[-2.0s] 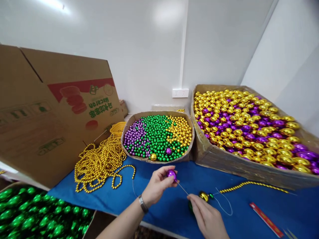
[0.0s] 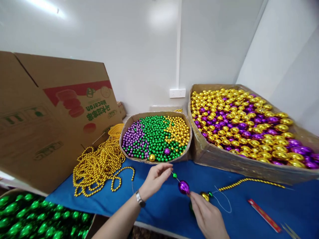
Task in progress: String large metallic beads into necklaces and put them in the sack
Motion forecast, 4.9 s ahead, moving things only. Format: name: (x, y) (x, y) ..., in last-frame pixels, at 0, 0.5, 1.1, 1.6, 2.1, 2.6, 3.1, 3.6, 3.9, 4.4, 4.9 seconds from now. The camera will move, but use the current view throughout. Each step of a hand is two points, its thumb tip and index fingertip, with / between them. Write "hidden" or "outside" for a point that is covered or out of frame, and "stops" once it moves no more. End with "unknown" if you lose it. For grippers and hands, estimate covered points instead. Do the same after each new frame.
partly strung bead necklace: (210, 195) (210, 195) (210, 195) (210, 195) (210, 195) (210, 195) (210, 195) (210, 195) (210, 195) (210, 195) (188, 194)
long beading needle: (178, 180) (173, 173) (173, 178) (175, 180) (177, 183) (171, 169) (167, 168) (167, 172) (168, 172) (177, 181) (176, 167)
large purple bead: (183, 187) (184, 187) (182, 188) (185, 190) (186, 192) (190, 192) (187, 192) (187, 193) (188, 192) (186, 191) (176, 188)
small green bead: (175, 175) (178, 178) (176, 180) (178, 183) (180, 185) (184, 185) (181, 184) (180, 185) (181, 185) (180, 184) hidden
large gold bead: (152, 157) (160, 160) (168, 173) (169, 174) (172, 178) (176, 176) (173, 176) (172, 177) (173, 176) (172, 177) (174, 180)
small purple bead: hidden hidden hidden hidden hidden hidden (159, 160) (162, 165) (162, 165) (167, 174) hidden
left hand: (169, 168)/(172, 164) (158, 154)/(162, 154) (169, 172)/(171, 165) (170, 175)/(170, 168) (176, 182)/(176, 170) (147, 154)/(150, 153) (158, 160)/(160, 157) (160, 162)/(161, 160) (161, 162)/(162, 162) (167, 169)/(167, 166) (171, 167)/(172, 168)
right hand: (195, 200)/(188, 193) (195, 199)/(187, 192) (193, 200)/(187, 193) (194, 199)/(189, 195) (192, 195)/(187, 186) (197, 195)/(192, 185) (195, 195)/(190, 185) (195, 196)/(190, 187) (196, 195)/(190, 186) (194, 196)/(189, 185) (183, 177)/(177, 170)

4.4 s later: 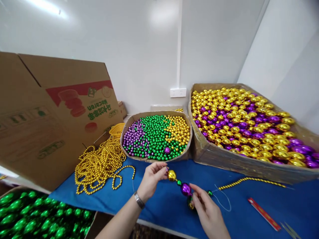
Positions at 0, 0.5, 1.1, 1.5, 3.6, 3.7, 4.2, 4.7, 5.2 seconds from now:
partly strung bead necklace: (210, 193) (187, 193) (204, 180) (208, 183) (204, 171) stops
long beading needle: (176, 180) (175, 165) (167, 168) (176, 164) hidden (176, 203) (174, 208) (183, 209) (183, 211)
large purple bead: (186, 190) (175, 186) hidden hidden (181, 177) stops
large gold bead: (171, 175) (174, 178) (171, 183) (181, 186) (178, 186) stops
small purple bead: (166, 173) hidden hidden hidden (184, 191) stops
large green bead: hidden hidden hidden hidden (142, 180) (153, 181) (157, 182) (169, 194) (170, 198)
left hand: (166, 168)/(166, 165) (170, 165)/(172, 167) (160, 158)/(162, 157) (187, 193)/(186, 175) (138, 175)/(144, 171) (148, 176)/(153, 174) (154, 180)/(155, 174) (174, 205)/(165, 183) (176, 211)/(167, 186)
right hand: (193, 194)/(189, 184) (183, 175)/(177, 168) (172, 174)/(167, 177) (180, 174)/(176, 177) unknown

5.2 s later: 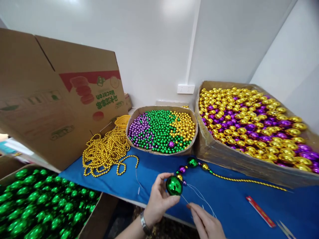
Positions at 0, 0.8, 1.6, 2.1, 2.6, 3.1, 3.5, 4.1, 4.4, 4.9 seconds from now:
long beading needle: (184, 199) (188, 202) (189, 184) (190, 174) (186, 177) (188, 185) (197, 179) outside outside (211, 177)
large green bead: (174, 186) (178, 190) (193, 189) (201, 188) (197, 190) (196, 196) (199, 196) (187, 187) (182, 183) (172, 176)
small gold bead: hidden hidden hidden (183, 162) (183, 168) (189, 189) hidden hidden hidden (180, 183)
large purple bead: (171, 144) (171, 144) (171, 144) (171, 144) (171, 144) (171, 144) (171, 144) (171, 144) (171, 144) (172, 152)
left hand: (179, 197)/(171, 175) (183, 203)/(175, 178) (180, 141)/(183, 142) (182, 160)/(184, 160) (185, 169)/(182, 165) (190, 181)/(189, 183) (197, 171)/(198, 168) (190, 185)/(191, 186) (182, 181)/(182, 177) (176, 146)/(177, 142)

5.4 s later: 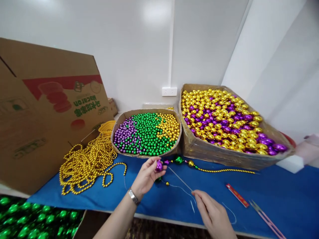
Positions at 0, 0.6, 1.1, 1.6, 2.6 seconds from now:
long beading needle: (180, 179) (176, 192) (178, 191) (179, 195) hidden
large purple bead: (159, 166) (153, 172) (158, 179) (165, 185) hidden
left hand: (158, 162)/(161, 158) (151, 168)/(154, 165) (160, 178)/(161, 171) (170, 191)/(166, 173) (150, 149)/(151, 146)
right hand: (198, 199)/(192, 194) (193, 210)/(186, 204) (196, 208)/(189, 201) (193, 208)/(186, 202) unknown

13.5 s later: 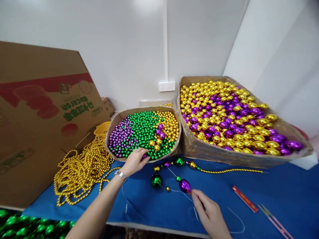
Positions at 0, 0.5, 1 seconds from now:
left hand: (149, 157)/(150, 152) (158, 150)/(158, 146) (160, 146)/(161, 143)

